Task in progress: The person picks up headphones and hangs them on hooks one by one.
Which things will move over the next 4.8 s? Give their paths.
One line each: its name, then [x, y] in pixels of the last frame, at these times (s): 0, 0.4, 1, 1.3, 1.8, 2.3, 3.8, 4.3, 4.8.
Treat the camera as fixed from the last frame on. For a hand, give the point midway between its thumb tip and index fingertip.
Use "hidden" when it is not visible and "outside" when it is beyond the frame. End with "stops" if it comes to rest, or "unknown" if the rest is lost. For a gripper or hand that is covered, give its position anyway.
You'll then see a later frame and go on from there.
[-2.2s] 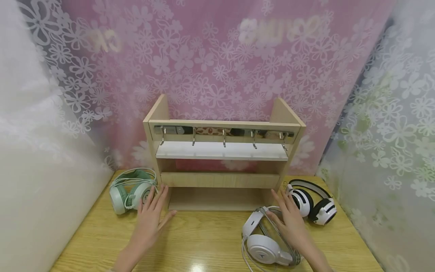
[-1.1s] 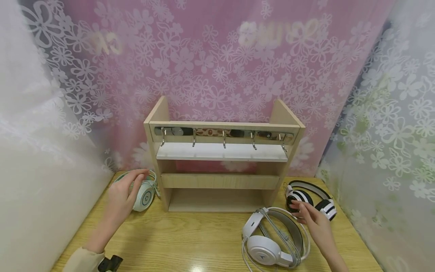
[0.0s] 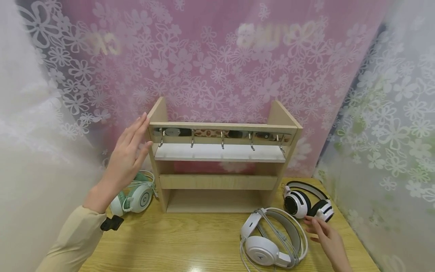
white headphones with gray cable: [271, 239] [271, 239] [271, 239] [271, 239] [271, 239] [269, 237] [269, 235] [268, 231] [264, 231]
right hand: [313, 217] [315, 226] [312, 232] [309, 232] [306, 234] [306, 232] [306, 233] [305, 223] [299, 214]

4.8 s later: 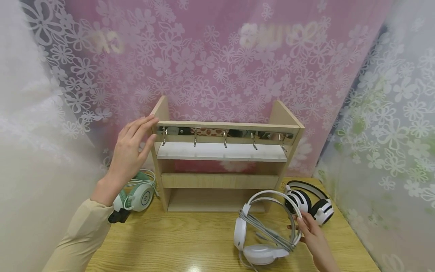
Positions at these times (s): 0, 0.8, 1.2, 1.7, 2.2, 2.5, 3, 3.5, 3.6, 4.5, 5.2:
white headphones with gray cable: [266, 230] [255, 230] [252, 229] [252, 229] [251, 230] [252, 224] [251, 216] [251, 210] [251, 209] [243, 204] [232, 201]
right hand: [300, 213] [281, 200] [279, 201] [277, 200] [277, 198] [278, 195] [279, 186] [279, 181] [279, 180] [271, 174] [259, 169]

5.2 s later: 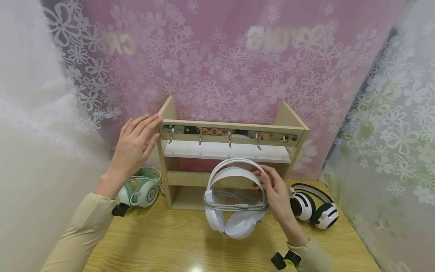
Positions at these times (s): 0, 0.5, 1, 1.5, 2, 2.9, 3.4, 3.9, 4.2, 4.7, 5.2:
white headphones with gray cable: [235, 200] [228, 198] [223, 197] [215, 196] [203, 194] [187, 192] [178, 191] [171, 189] [169, 187] [169, 185] [168, 184]
right hand: [263, 169] [256, 167] [250, 167] [241, 165] [230, 162] [212, 158] [204, 155] [197, 153] [196, 152] stops

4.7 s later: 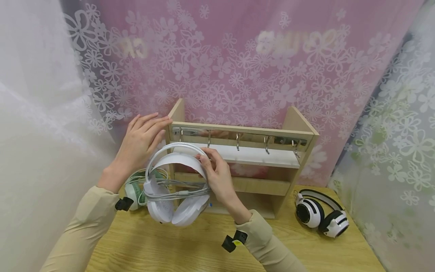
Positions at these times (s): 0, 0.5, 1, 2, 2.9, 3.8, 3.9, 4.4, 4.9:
white headphones with gray cable: [177, 186] [177, 185] [179, 182] [181, 177] stops
right hand: [204, 153] [204, 152] [205, 151] [204, 151] [209, 153] [226, 154] [228, 155] [242, 157] [254, 159]

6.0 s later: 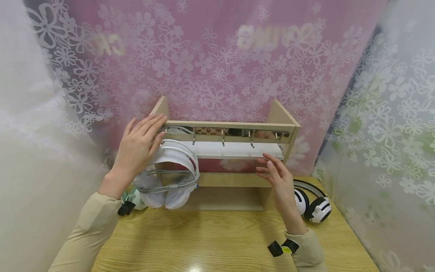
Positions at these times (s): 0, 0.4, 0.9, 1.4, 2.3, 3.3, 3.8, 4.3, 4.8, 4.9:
right hand: [270, 158] [280, 162] [292, 167] [307, 174] [318, 193] [316, 201] [316, 202] [316, 205] [315, 208] [315, 208]

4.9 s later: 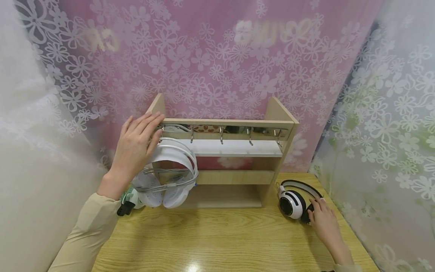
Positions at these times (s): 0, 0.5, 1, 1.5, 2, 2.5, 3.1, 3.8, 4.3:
black-and-white headphones: [302, 202] [301, 205] [300, 209] [299, 212] stops
right hand: [313, 205] [313, 208] [311, 213] [309, 214] [316, 200] [327, 186] [325, 194] [319, 200] [320, 199]

